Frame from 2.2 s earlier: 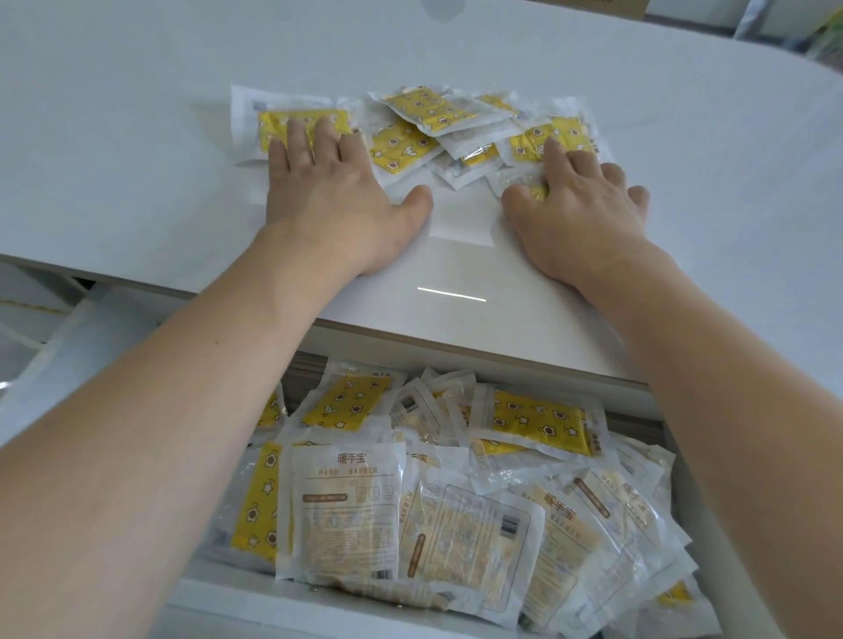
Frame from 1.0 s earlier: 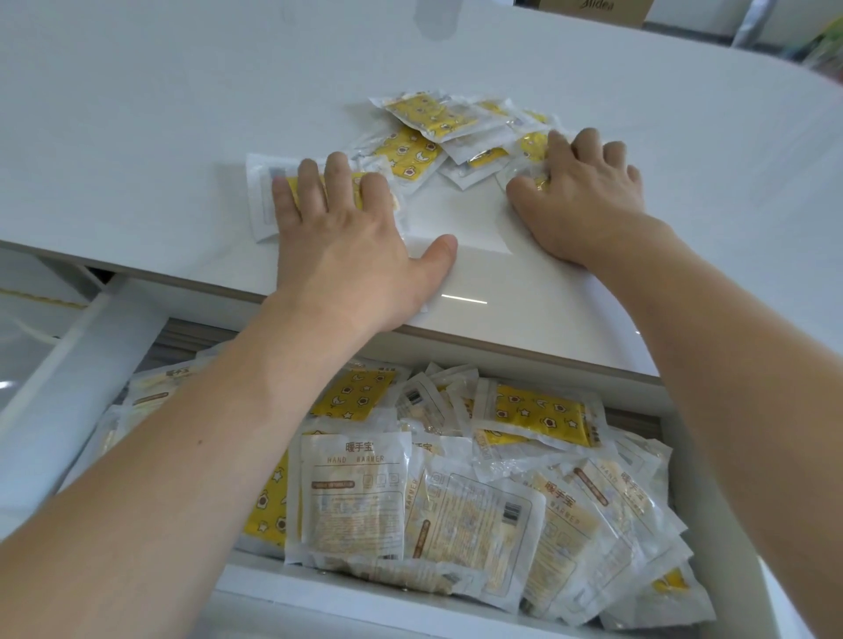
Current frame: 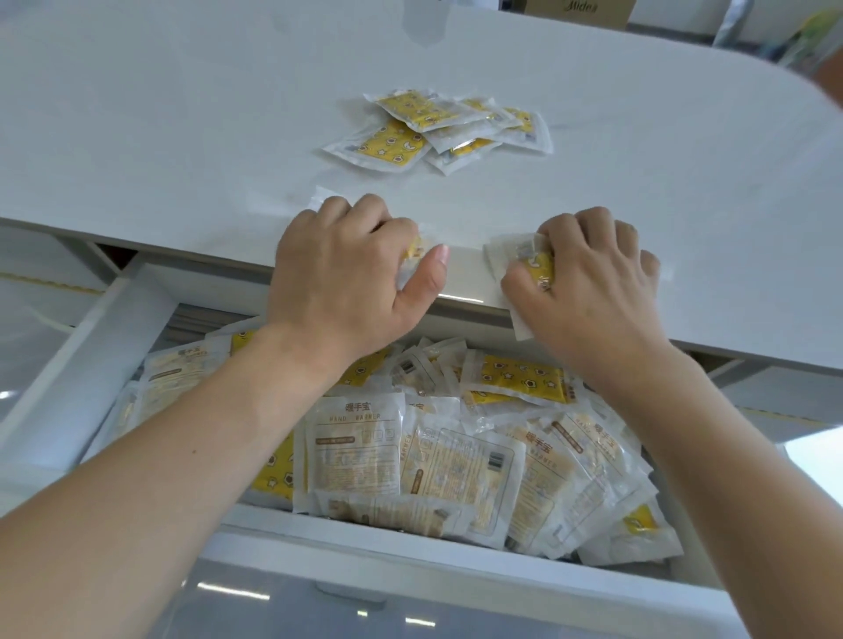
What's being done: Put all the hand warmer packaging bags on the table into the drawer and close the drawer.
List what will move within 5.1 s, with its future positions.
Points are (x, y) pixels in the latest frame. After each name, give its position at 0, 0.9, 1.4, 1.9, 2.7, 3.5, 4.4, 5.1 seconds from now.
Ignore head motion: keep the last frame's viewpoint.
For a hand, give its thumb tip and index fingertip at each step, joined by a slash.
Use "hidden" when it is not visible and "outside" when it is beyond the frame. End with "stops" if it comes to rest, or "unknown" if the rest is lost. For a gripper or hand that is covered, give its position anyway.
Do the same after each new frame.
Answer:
first bunch of yellow hand warmer packets: (369, 244) (366, 470) stops
second bunch of yellow hand warmer packets: (543, 271) (516, 387) stops
third bunch of yellow hand warmer packets: (402, 128) (402, 128) (402, 128) (405, 110) (360, 144) (355, 144) (345, 171) (393, 310)
fourth bunch of yellow hand warmer packets: (491, 123) (491, 123) (491, 123) (491, 123) (468, 124) (530, 132) (533, 175) (531, 308)
left hand: (438, 236)/(398, 247) (425, 279)/(420, 288) (403, 195)/(378, 135) (427, 161)/(423, 84) (394, 150)/(355, 128) (390, 152)/(367, 139) (390, 169)/(360, 160) (432, 357)/(423, 277)
right hand: (517, 258)/(539, 244) (515, 271)/(503, 244) (485, 197)/(515, 152) (493, 159)/(504, 104) (496, 159)/(503, 151) (500, 158)/(533, 149) (505, 191)/(518, 174) (503, 351)/(512, 289)

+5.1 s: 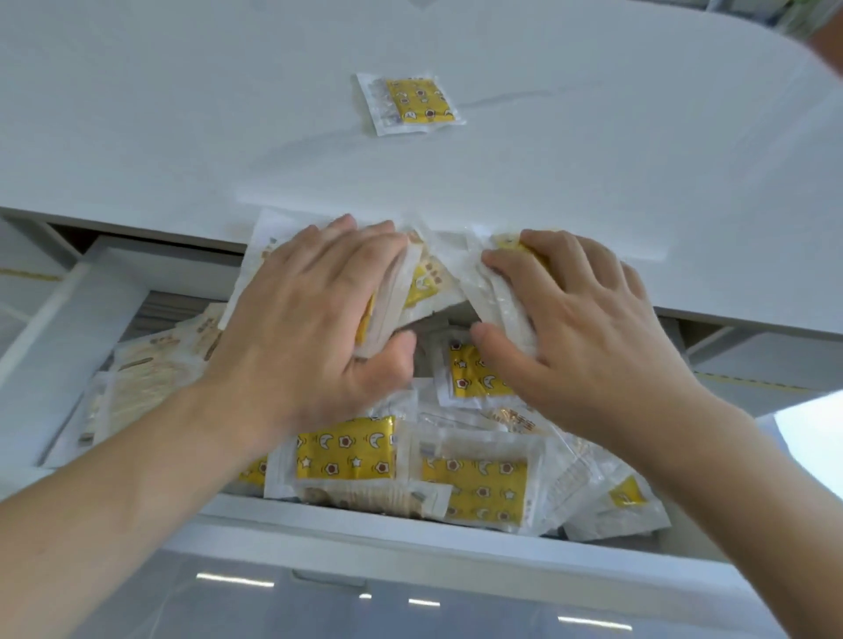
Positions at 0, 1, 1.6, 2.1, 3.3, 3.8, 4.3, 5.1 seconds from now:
third bunch of yellow hand warmer packets: (369, 287) (371, 349) (371, 349) (371, 349) hidden hidden hidden hidden
fourth bunch of yellow hand warmer packets: (507, 277) (504, 422) stops
single yellow hand warmer packet: (415, 101) (415, 101) (418, 99) (399, 144) (411, 390) (423, 379) stops
white drawer: (375, 415) (375, 415) (375, 415) (375, 415) (375, 415) (375, 415) (400, 406) (403, 362)
left hand: (404, 332)/(396, 250) (376, 228)/(399, 190) (437, 132)/(423, 68) (455, 178)/(418, 123) (430, 451)/(421, 341) (386, 616)/(444, 356) (407, 593)/(488, 302) (427, 502)/(401, 249)
right hand: (480, 323)/(490, 259) (490, 233)/(491, 182) (487, 176)/(510, 143) (505, 174)/(511, 194) (549, 383)/(538, 334) (548, 628)/(504, 363) (548, 610)/(519, 323) (533, 502)/(563, 277)

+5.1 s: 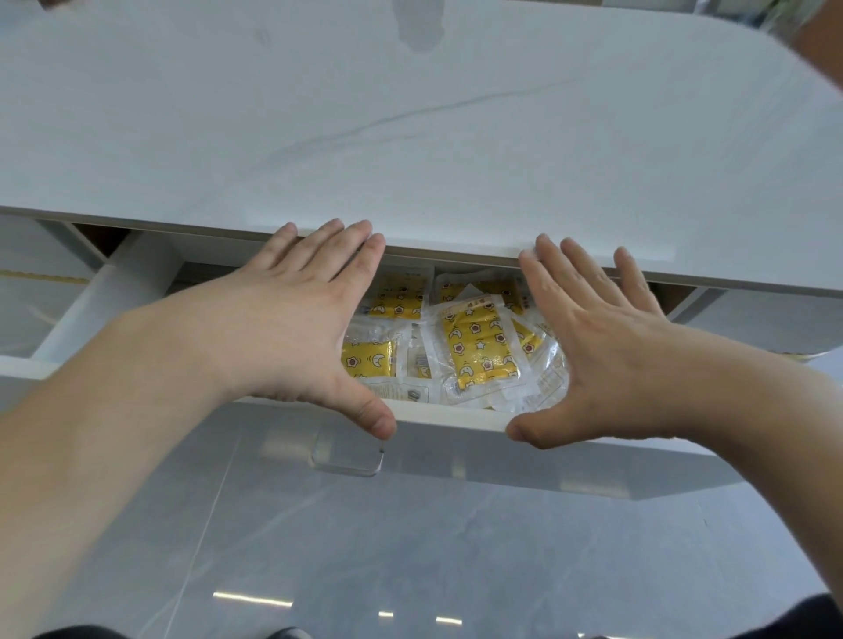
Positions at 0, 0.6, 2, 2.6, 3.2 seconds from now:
white drawer: (393, 336) (399, 328) (414, 300) stops
left hand: (404, 435)/(380, 226) (410, 410)/(390, 229) (409, 300)/(383, 238) (364, 252)/(372, 226) (407, 252)/(384, 218)
right hand: (500, 435)/(523, 241) (503, 419)/(518, 233) (511, 303)/(517, 247) (545, 259)/(543, 252) (527, 276)/(532, 251)

